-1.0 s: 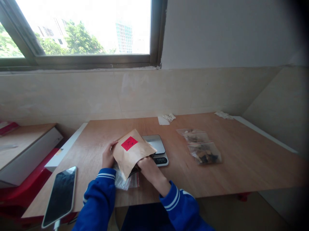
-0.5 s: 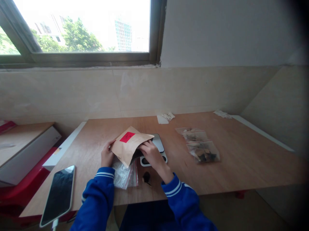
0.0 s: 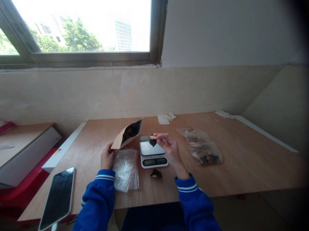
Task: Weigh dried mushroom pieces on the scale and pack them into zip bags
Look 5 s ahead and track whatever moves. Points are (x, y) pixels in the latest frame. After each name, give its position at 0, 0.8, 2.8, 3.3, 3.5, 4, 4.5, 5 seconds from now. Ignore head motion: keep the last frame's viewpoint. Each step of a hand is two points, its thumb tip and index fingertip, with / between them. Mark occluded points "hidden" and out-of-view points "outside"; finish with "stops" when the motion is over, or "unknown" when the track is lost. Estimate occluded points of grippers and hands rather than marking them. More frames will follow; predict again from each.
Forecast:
brown paper pouch with red label: (127, 135) (119, 129) (129, 142) (132, 148) (131, 149) (130, 149) (127, 144) (121, 130)
black dried mushroom piece: (153, 142) (151, 146) (159, 145) stops
bunch of brown dried mushroom pieces: hidden hidden hidden hidden hidden hidden (141, 159) (147, 143)
right hand: (157, 142)/(156, 138) (156, 149)/(152, 147) unknown

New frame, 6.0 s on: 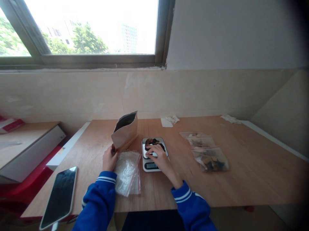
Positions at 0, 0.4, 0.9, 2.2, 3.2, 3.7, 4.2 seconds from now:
brown paper pouch with red label: (126, 132) (125, 132) (129, 135) (133, 146) (122, 130) stops
left hand: (118, 150)/(117, 148) (118, 150)/(117, 148) (118, 152)/(118, 147) (118, 152)/(118, 146) (117, 150)/(117, 147) (113, 148)/(110, 144) (119, 157)/(123, 156)
right hand: (148, 153)/(147, 154) (151, 154)/(147, 155) (153, 137)/(144, 135) (138, 150)/(132, 150) (157, 154)/(153, 156) (170, 165)/(164, 161) (171, 168)/(165, 165)

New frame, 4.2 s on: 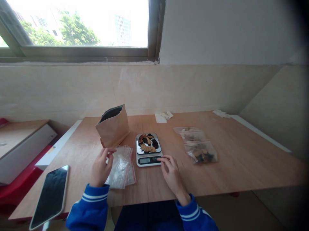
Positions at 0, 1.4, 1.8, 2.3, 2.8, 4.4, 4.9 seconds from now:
brown paper pouch with red label: (113, 127) (113, 127) (113, 127) (113, 127) (113, 127) (126, 145) (124, 143)
small flat tan mushroom piece: hidden (166, 139) (171, 150) stops
left hand: (112, 155)/(115, 153) (124, 169)/(124, 164) (124, 168)/(124, 164) (123, 168)/(124, 165) (124, 169)/(125, 166) (112, 148)/(112, 141) (112, 148)/(112, 141)
right hand: (164, 162)/(157, 160) (169, 137)/(169, 142) (174, 148)/(175, 151) (160, 148)/(156, 146) (149, 148)/(147, 148) unknown

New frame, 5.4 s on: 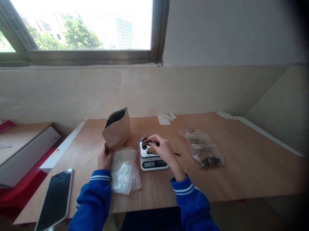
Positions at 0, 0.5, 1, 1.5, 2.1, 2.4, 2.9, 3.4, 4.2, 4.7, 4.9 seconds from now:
small dark curled mushroom piece: (154, 138) (154, 138) (154, 138) (154, 138) (154, 138) (155, 137) (174, 139) stops
small flat tan mushroom piece: (177, 153) (177, 153) (177, 153) (177, 153) (177, 153) (177, 153) (177, 153) (175, 149) (172, 148) (176, 160) (179, 160)
left hand: (113, 148)/(112, 146) (112, 148)/(109, 145) (113, 147)/(108, 142) (112, 150)/(99, 140) (128, 167)/(124, 159) (131, 170)/(131, 164) (131, 170)/(132, 165) (131, 170)/(132, 166) (132, 170)/(132, 170) (131, 169)/(132, 167) (131, 170)/(130, 163)
right hand: (150, 143)/(148, 141) (149, 148)/(146, 149) (166, 147)/(161, 146) (174, 154)/(169, 152) (156, 136)/(155, 136) (153, 136)/(155, 136) (174, 144)/(172, 143) (175, 151)/(172, 150) (173, 149)/(169, 149) (177, 163)/(171, 162) (156, 170)/(151, 168)

